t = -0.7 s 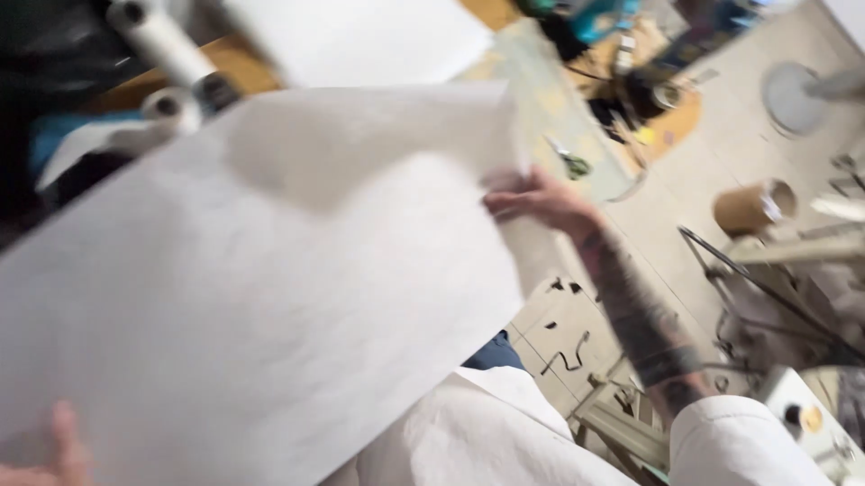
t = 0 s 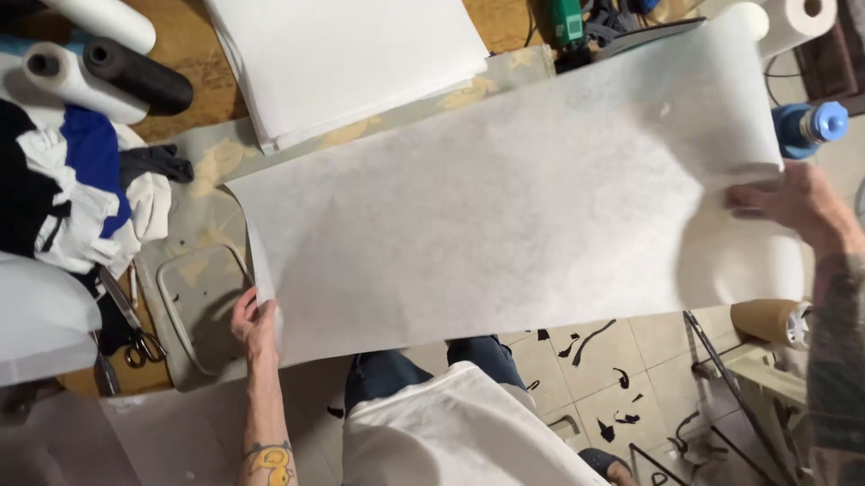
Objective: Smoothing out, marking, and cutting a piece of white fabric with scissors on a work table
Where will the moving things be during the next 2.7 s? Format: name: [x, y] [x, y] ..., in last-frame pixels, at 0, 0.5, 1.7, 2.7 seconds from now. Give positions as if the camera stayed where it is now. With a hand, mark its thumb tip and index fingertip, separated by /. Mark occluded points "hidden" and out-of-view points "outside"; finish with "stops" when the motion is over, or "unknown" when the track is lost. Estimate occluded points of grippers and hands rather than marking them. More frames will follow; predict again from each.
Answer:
large white fabric sheet: [507, 209] [462, 216] [375, 214] [377, 220]
left hand: [271, 301]/[255, 289] [300, 292]/[288, 280] [267, 193]/[237, 165] [302, 203]/[285, 174]
right hand: [729, 200]/[730, 177] [606, 188]/[568, 182] [374, 295]/[376, 251] [376, 298]/[380, 249]

